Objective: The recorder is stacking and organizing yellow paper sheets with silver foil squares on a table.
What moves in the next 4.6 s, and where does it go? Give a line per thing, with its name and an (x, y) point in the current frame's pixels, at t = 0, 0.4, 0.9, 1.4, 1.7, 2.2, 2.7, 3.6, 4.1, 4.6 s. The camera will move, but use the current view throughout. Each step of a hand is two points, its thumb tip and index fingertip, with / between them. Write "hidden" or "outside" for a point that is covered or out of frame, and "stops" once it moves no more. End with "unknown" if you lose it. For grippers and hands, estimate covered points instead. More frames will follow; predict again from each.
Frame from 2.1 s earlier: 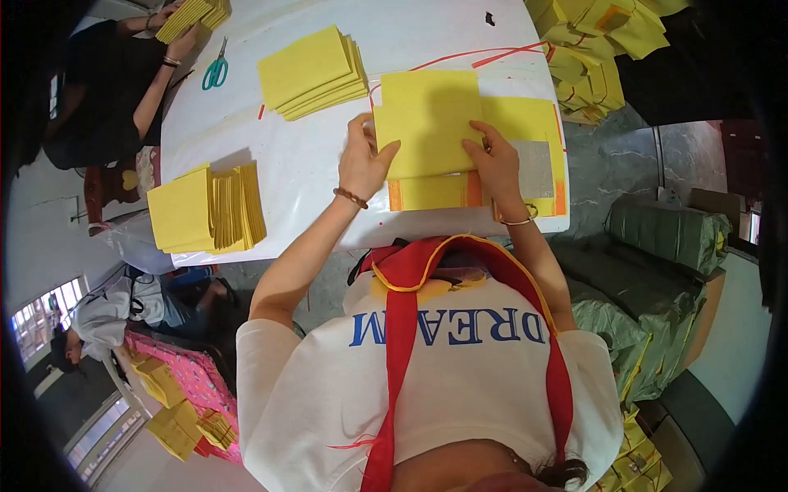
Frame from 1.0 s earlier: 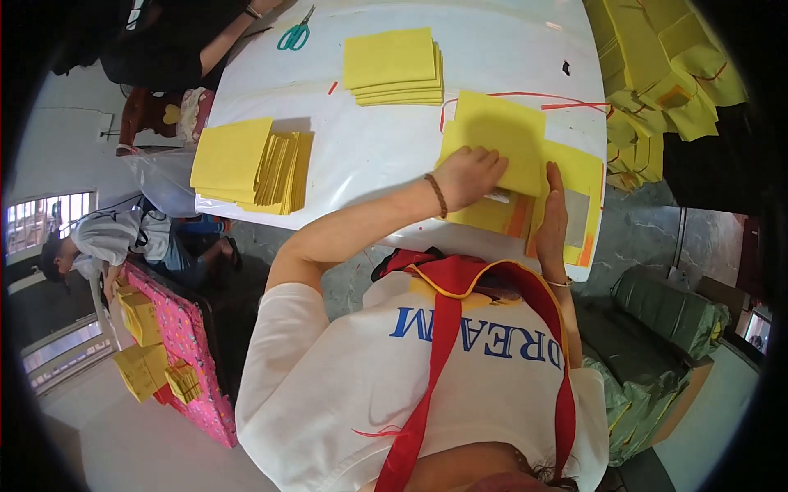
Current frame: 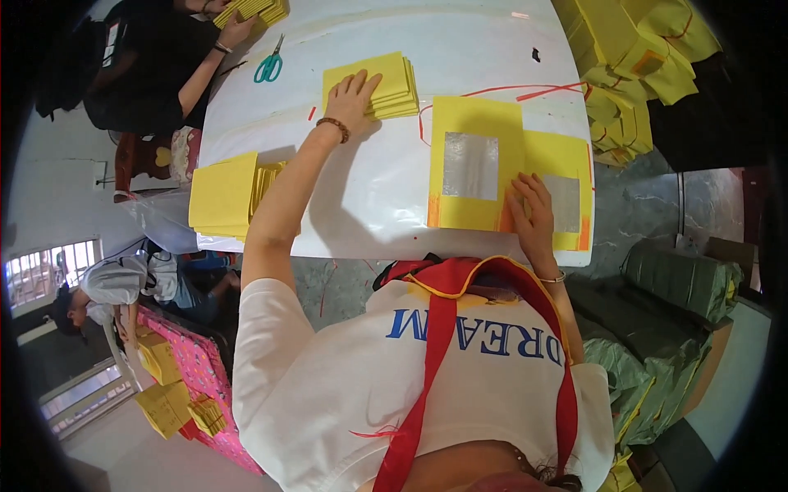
yellow foil paper batch: (474, 164) (474, 164) (476, 161) (476, 154) (478, 153) (477, 160) (475, 152) (475, 148) (367, 76) (371, 80)
left hand: (370, 114)/(378, 76) (448, 175)/(460, 150) (468, 210)/(472, 201) (462, 194)/(459, 188) (438, 186)/(454, 156) (433, 187)/(432, 184) (439, 178)/(430, 161) (468, 183)/(484, 159) (358, 92)/(372, 69) (373, 111)/(383, 79)
right hand: (515, 199)/(516, 182) (510, 199)/(510, 189) (522, 193)/(508, 192) (511, 201)/(508, 186) (512, 194)/(510, 181) (510, 201)/(511, 196) (509, 179)/(518, 159) (502, 203)/(511, 172) (515, 203)/(517, 178) (505, 205)/(505, 187)

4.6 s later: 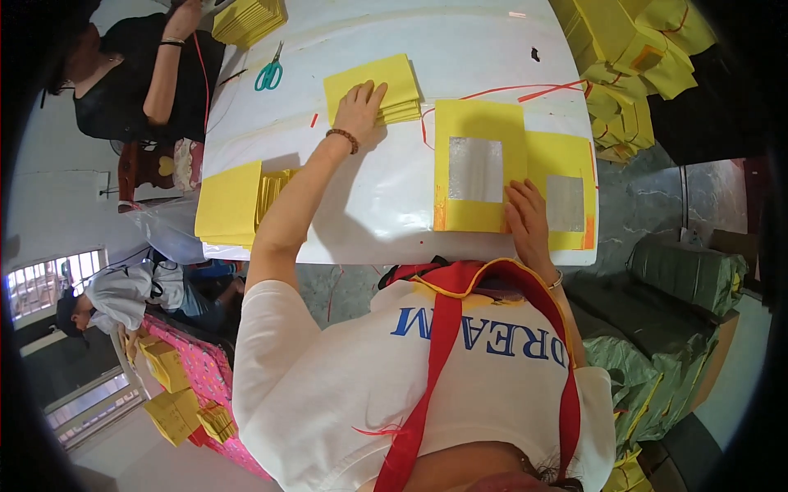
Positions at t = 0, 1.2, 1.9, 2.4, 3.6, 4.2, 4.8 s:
left hand: (374, 116)/(382, 84) (471, 217)/(483, 203) (463, 220)/(490, 217) (460, 231)/(483, 221) (463, 206)/(466, 202) (466, 216)/(483, 210) (465, 217)/(477, 208)
right hand: (510, 207)/(509, 189) (528, 193)/(512, 193) (532, 198)/(515, 189) (535, 195)/(513, 189) (514, 219)/(515, 180) stops

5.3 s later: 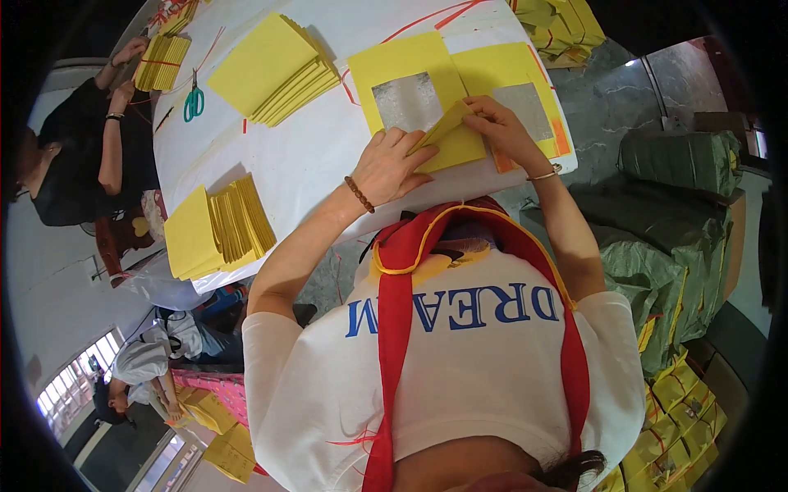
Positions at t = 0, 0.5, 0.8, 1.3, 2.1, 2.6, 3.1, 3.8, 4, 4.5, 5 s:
yellow foil paper batch: (409, 98) (409, 97) (408, 98) (409, 97) (409, 97) (415, 104) (408, 99) (412, 92) (412, 93) (379, 127) (267, 91)
left hand: (425, 174)/(435, 149) (414, 156)/(421, 143) (424, 174)/(435, 150) (415, 157)/(420, 146) (386, 147)/(396, 117) (385, 156)/(387, 144) (379, 121)/(377, 118) (430, 150)/(429, 112) (431, 145)/(431, 109) (361, 156)/(370, 128) (251, 133)/(250, 105)
right hand: (467, 119)/(462, 116) (471, 119)/(463, 112) (466, 119)/(461, 116) (470, 120)/(461, 109) (466, 122)/(460, 104) (463, 142)/(456, 126) (455, 116)/(454, 95) (443, 143)/(440, 104) (441, 149)/(442, 108) (489, 79)/(468, 75) (370, 67)/(356, 62)

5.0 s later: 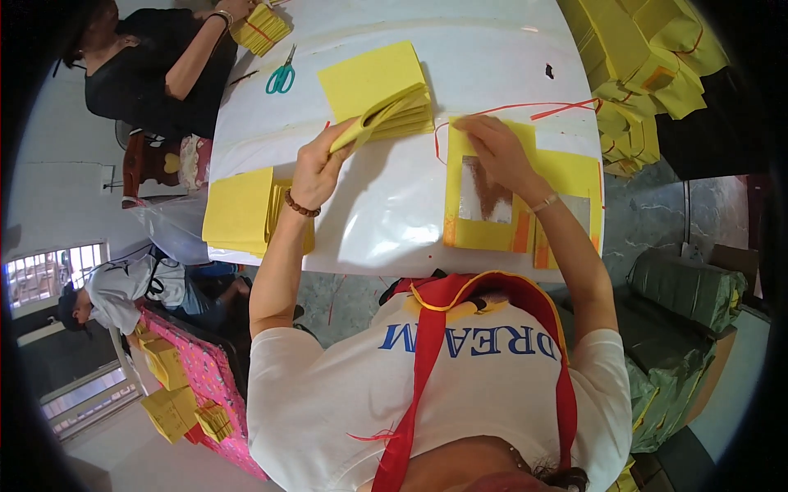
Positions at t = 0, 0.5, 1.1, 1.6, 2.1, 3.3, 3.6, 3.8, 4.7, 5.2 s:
yellow foil paper batch: (372, 79) (390, 91) hidden hidden hidden hidden hidden hidden hidden hidden
yellow foil paper batch: (376, 116) (369, 62) (381, 91) (383, 92) hidden hidden hidden hidden hidden hidden
stack of folded yellow papers: (382, 96) (382, 96) (384, 107) (384, 105) (388, 75) (428, 57) (424, 59) (423, 62) (412, 66) (409, 62)
left hand: (345, 147)/(355, 121) (345, 97)/(358, 63) (377, 114)/(364, 90) (359, 99)/(363, 108) (370, 93)/(358, 65) (369, 43)/(375, 33) (382, 59)/(375, 44) (382, 60)/(372, 48) (386, 55)/(363, 56) (374, 58)/(357, 58)
right hand: (471, 136)/(461, 125) (420, 105)/(415, 96) (405, 88)/(418, 78) (408, 91)/(415, 74) (422, 89)/(426, 52) (459, 65)/(441, 68) (458, 72)/(439, 73) (458, 74)/(438, 76) (452, 73)/(432, 79) (445, 68)/(430, 75)

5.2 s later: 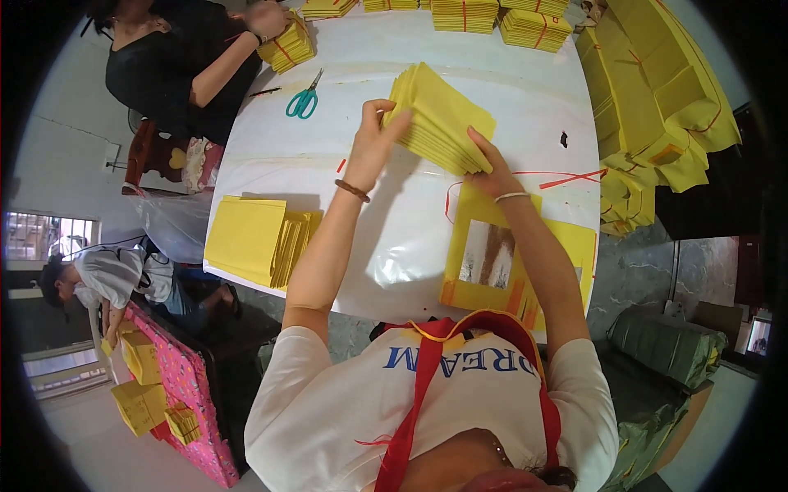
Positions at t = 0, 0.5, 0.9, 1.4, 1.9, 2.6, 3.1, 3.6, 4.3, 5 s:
stack of folded yellow papers: (440, 119) (429, 88) (423, 97) stops
left hand: (409, 112)/(390, 105) (409, 89)/(387, 73) (401, 93)/(388, 88) (399, 100)/(379, 89) (399, 83)/(370, 75) (470, 299)/(490, 281) (473, 299)/(480, 293) (474, 280)/(472, 278) (454, 257)/(473, 248) (457, 247)/(452, 245)
right hand: (471, 129)/(454, 131) (470, 71)/(448, 78) (461, 80)/(467, 81) (444, 111)/(449, 94) (447, 98)/(447, 83) (510, 268)/(507, 259) (511, 264)/(505, 266) (537, 259)/(518, 260) (517, 279)/(521, 266) (517, 268)/(529, 246)

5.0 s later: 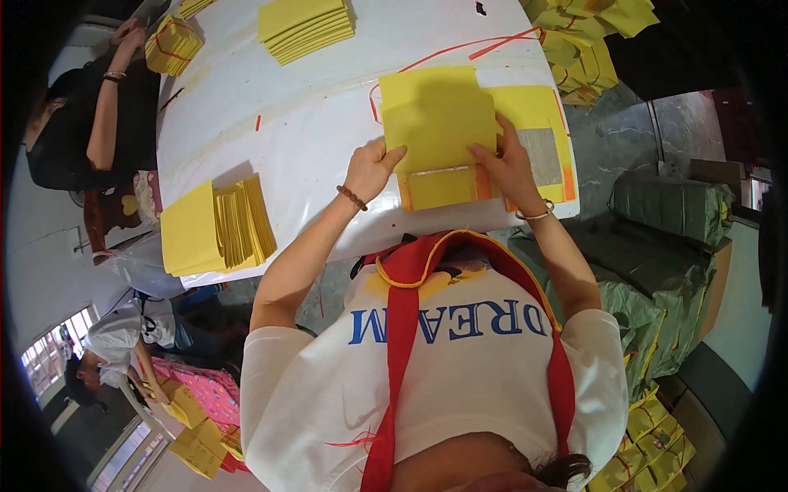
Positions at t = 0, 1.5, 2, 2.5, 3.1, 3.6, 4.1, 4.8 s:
yellow foil paper batch: (437, 122) (432, 116) outside (304, 16) stops
left hand: (401, 150)/(397, 151) (442, 155)/(448, 125) (285, 8)/outside (314, 54)/(315, 23) (314, 38)/outside (438, 203)/(452, 177) (440, 189)/(442, 182) (411, 184)/(422, 143)
right hand: (473, 146)/(478, 120) (480, 141)/(474, 118) (480, 166)/(481, 146) (472, 170)/(473, 152) (511, 150)/(499, 134) (509, 147)/(481, 134) (506, 171)/(478, 167) (479, 164)/(477, 157)

